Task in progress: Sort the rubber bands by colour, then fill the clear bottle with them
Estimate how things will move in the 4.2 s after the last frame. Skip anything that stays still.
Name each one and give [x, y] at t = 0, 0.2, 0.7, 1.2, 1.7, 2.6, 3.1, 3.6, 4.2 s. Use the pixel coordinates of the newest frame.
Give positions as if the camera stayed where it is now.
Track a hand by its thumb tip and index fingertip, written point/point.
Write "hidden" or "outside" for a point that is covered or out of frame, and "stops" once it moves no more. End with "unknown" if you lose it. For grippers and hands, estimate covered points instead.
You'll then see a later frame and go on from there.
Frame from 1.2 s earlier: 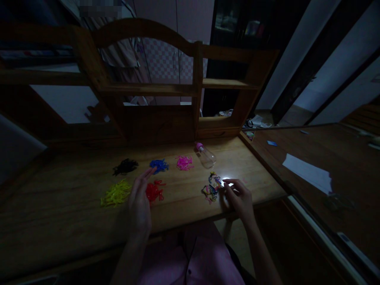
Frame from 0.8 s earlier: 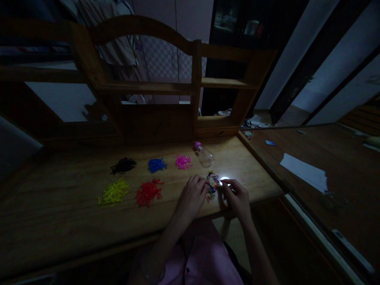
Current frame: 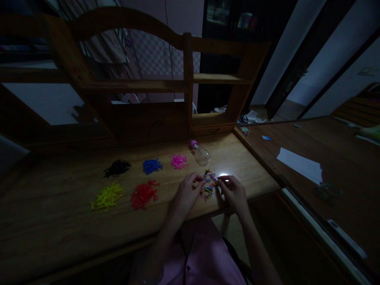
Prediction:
small bunch of blue rubber bands: hidden hidden hidden [191, 190] [196, 191] hidden hidden [179, 194] [152, 190]
left hand: [205, 181]/[205, 183] [201, 180]/[202, 177] [201, 182]/[200, 183] [190, 185]/[194, 180] [193, 179]/[204, 173] [202, 190]/[193, 165] [196, 181]/[205, 170] [180, 185]/[180, 179] [147, 184]/[154, 169]
right hand: [220, 180]/[220, 180] [216, 178]/[216, 178] [215, 179]/[213, 179] [213, 176]/[212, 177] [204, 186]/[203, 182] [214, 180]/[213, 177] [205, 191]/[201, 187] [202, 166]/[199, 165] [191, 158]/[188, 158]

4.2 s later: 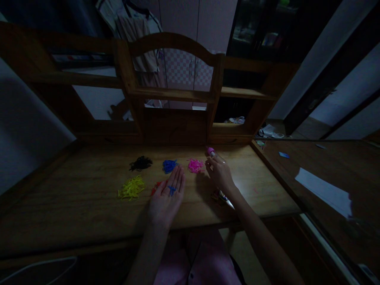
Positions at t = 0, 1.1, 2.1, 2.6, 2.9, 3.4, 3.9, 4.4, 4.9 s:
small bunch of blue rubber bands: hidden hidden hidden hidden hidden [208, 202] [200, 197] hidden hidden
left hand: [168, 182]/[175, 169] [217, 183]/[221, 181] [210, 192]/[210, 190] [202, 194]/[203, 187] [210, 190]/[214, 189] [213, 190]/[217, 189] [196, 186]/[201, 182] [167, 156]/[175, 152] [220, 181]/[224, 179]
right hand: [209, 164]/[206, 164] [249, 188]/[245, 187] [229, 197]/[225, 197] [226, 196]/[225, 195] [226, 193]/[225, 191] [224, 197]/[219, 191] [239, 196]/[234, 190] [252, 197]/[249, 195] [243, 188]/[240, 186]

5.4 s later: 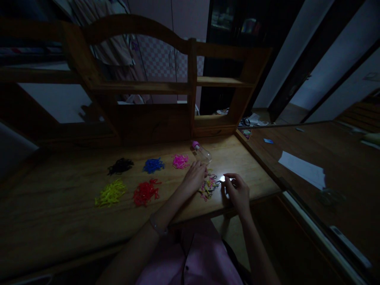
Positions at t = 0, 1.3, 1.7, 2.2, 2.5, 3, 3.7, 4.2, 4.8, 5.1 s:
small bunch of black rubber bands: hidden hidden hidden hidden hidden [192, 184] [182, 191] [194, 194] [177, 194] [186, 193]
right hand: [228, 178]/[226, 177] [225, 178]/[224, 177] [218, 178]/[218, 178] [225, 179]/[223, 179] [223, 182]/[220, 181] [220, 178]/[218, 178] [221, 181]/[221, 180] [204, 187]/[202, 183] [215, 187]/[213, 188] [216, 184]/[212, 183]

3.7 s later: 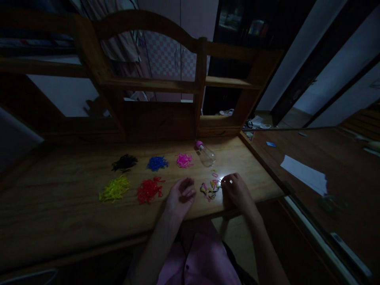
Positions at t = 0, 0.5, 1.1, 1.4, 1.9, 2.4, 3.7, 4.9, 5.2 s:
small bunch of black rubber bands: [186, 191] [198, 194] [181, 193] [190, 192] [188, 194] [171, 196] [185, 197] hidden hidden
left hand: [187, 180]/[188, 179] [196, 181]/[205, 173] [183, 181]/[180, 183] [189, 180]/[195, 171] [184, 184]/[189, 173] [174, 183]/[169, 189] [184, 184]/[190, 172] [122, 149]/[123, 149] [130, 169]/[125, 166]
right hand: [225, 182]/[224, 181] [210, 188]/[207, 183] [218, 188]/[216, 189] [220, 185]/[217, 184] [213, 187]/[210, 184] [211, 187]/[207, 187] [196, 190]/[194, 188] [227, 188]/[225, 186] [229, 188]/[226, 186]

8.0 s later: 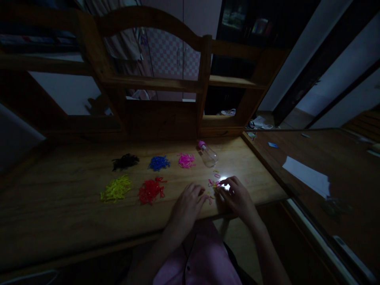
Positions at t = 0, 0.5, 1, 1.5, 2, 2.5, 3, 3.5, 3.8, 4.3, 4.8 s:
small bunch of yellow rubber bands: hidden hidden [201, 185] [200, 189] [200, 190] [200, 190] [194, 189] stops
left hand: [207, 197]/[208, 195] [206, 191]/[207, 193] [202, 189]/[204, 179] [195, 184]/[203, 180] [196, 185]/[203, 180] [197, 186]/[203, 180] [193, 182]/[202, 178] stops
right hand: [223, 189]/[220, 185] [220, 183]/[218, 184] [225, 180]/[223, 176] [226, 177]/[226, 177] [219, 184]/[214, 184] [218, 186]/[219, 185] [203, 189]/[198, 187] [225, 184]/[225, 184] [224, 185]/[223, 187] [229, 182]/[228, 182] [215, 186]/[210, 183]

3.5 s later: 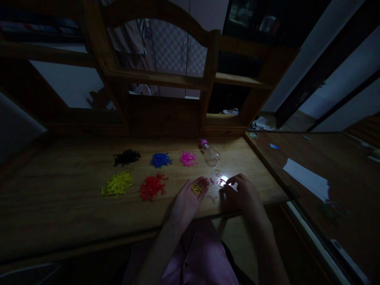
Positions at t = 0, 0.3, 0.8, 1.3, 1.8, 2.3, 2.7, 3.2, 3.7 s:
right hand: [227, 184]/[226, 184] [225, 185]/[224, 187] [231, 183]/[229, 182] [217, 186]/[212, 182] [217, 198]/[217, 198] [210, 190]/[209, 189] [224, 172]/[223, 170] [219, 172]/[217, 172] [219, 182]/[213, 179]

